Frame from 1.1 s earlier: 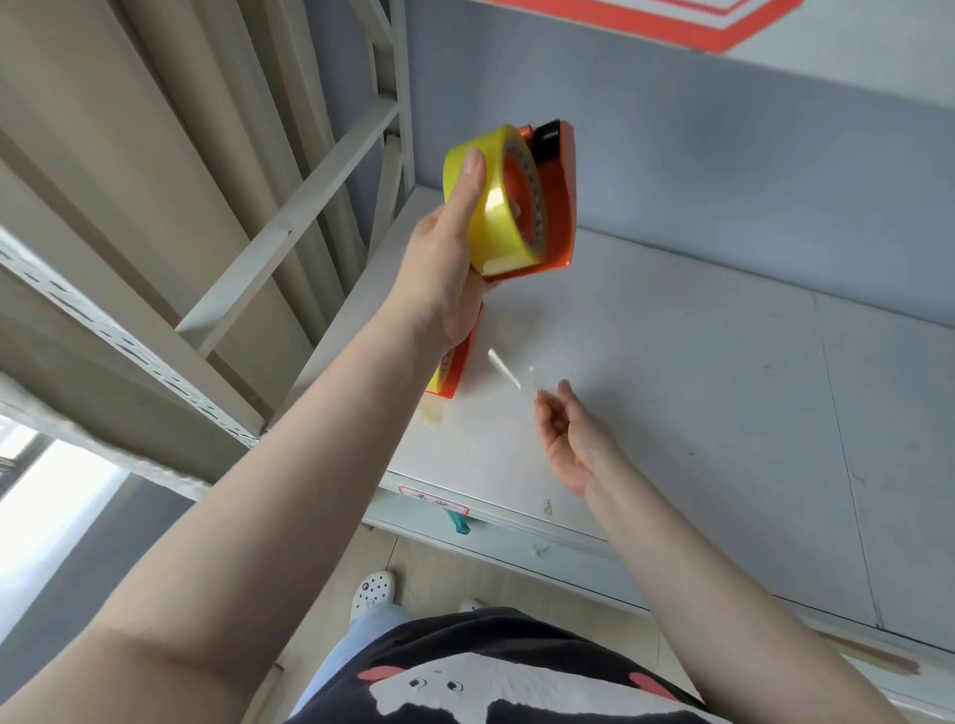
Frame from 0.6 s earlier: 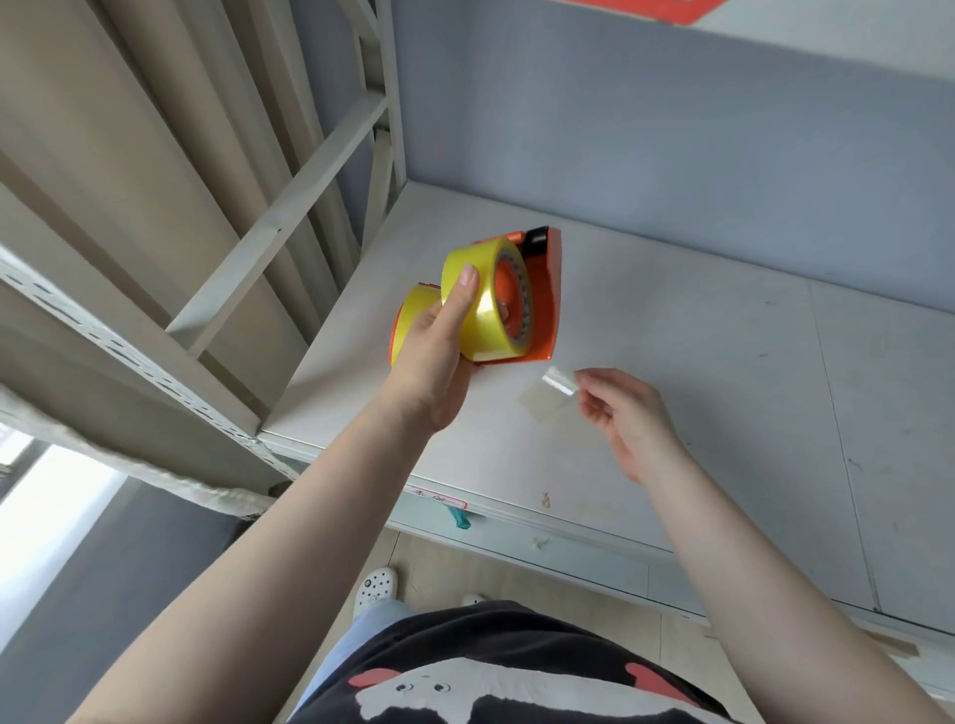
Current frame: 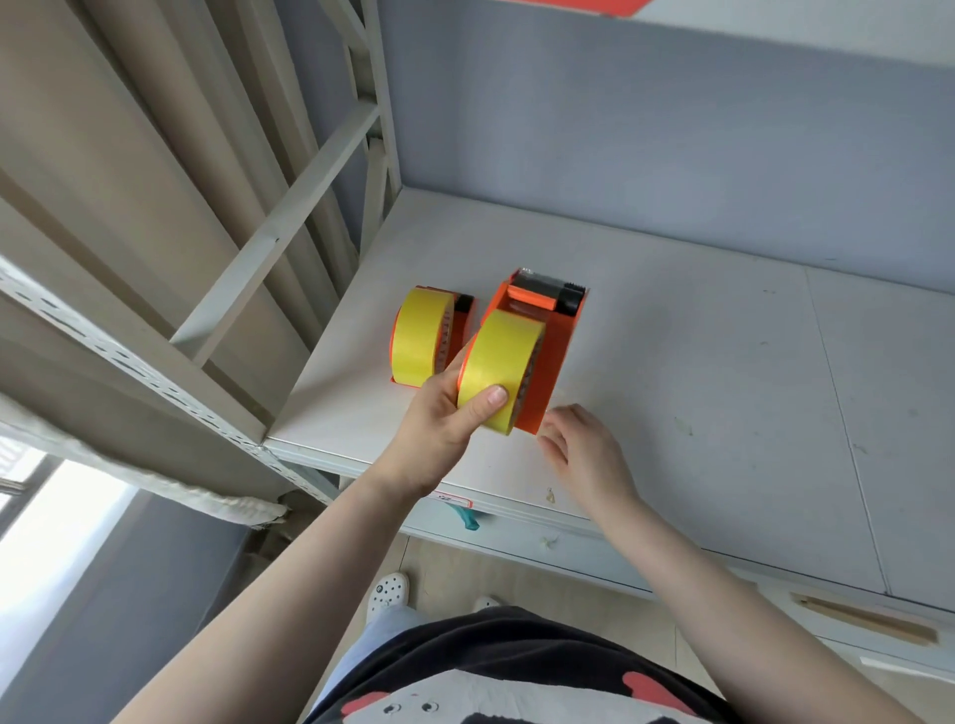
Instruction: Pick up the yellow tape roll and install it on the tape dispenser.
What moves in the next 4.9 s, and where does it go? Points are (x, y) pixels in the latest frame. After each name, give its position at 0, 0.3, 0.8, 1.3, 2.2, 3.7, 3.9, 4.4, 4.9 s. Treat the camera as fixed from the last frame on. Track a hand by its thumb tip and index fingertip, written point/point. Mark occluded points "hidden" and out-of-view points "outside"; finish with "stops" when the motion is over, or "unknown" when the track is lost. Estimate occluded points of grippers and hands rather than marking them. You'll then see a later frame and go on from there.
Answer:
orange tape dispenser with yellow tape roll: (519, 355) (526, 367) (544, 366) (540, 370) (542, 367) (516, 305) (515, 278) (510, 255) (530, 284)
piece of clear yellowish tape: hidden hidden hidden hidden hidden (592, 342) (558, 360) (531, 350) (536, 356)
left hand: (515, 382)/(520, 375) (523, 399)/(520, 376) (561, 431)/(554, 436) (564, 437)/(555, 438) (536, 353)/(544, 375) (495, 287)/(507, 318) (490, 242)/(512, 279) (504, 214)/(510, 259) (538, 261)/(537, 293)
right hand: (546, 437)/(548, 431) (570, 426)/(561, 415) (604, 302)/(599, 309) (579, 309)/(580, 302) (621, 254)/(618, 263) (594, 337)/(584, 317) (554, 344)/(547, 337) (527, 322)/(520, 318) (525, 342)/(533, 330)

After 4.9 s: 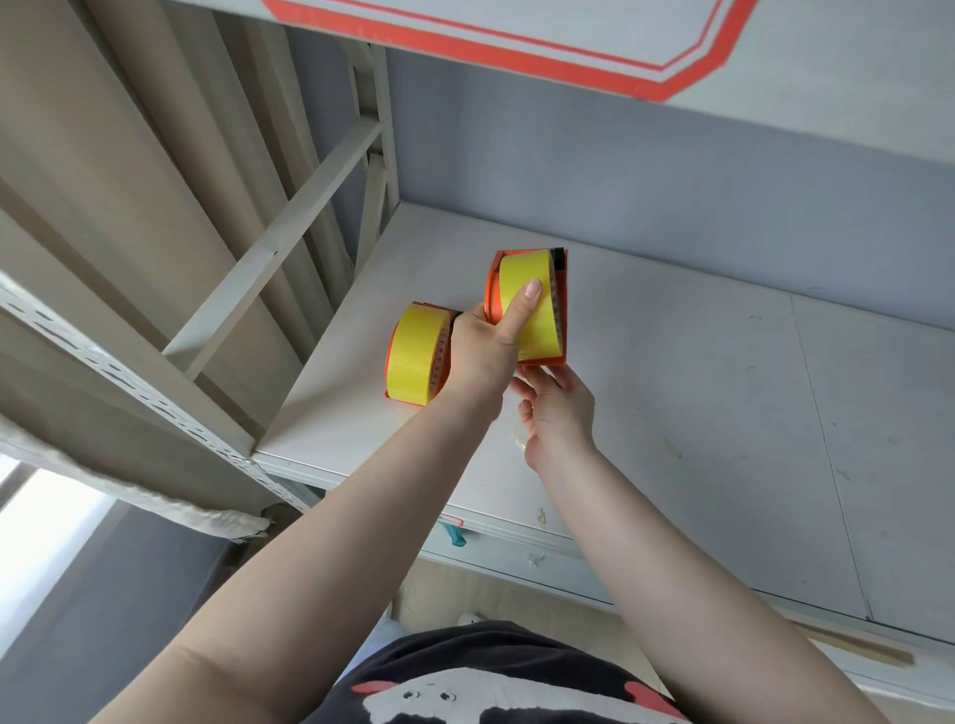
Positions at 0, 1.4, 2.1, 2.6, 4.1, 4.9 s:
orange tape dispenser with yellow tape roll: (528, 306) (524, 375) (530, 377) (524, 375) (521, 380) (519, 390)
piece of clear yellowish tape: (531, 376) hidden (523, 438) stops
left hand: (536, 284)/(534, 315) (536, 381)/(526, 385) (543, 412)/(521, 395) (524, 406)/(526, 384) (504, 398)/(506, 404) (488, 427)/(471, 405)
right hand: (521, 362)/(528, 351) (505, 434)/(495, 432) (525, 435)/(538, 436) (532, 389)/(534, 401) (534, 403)/(535, 397) (571, 407)/(575, 397)

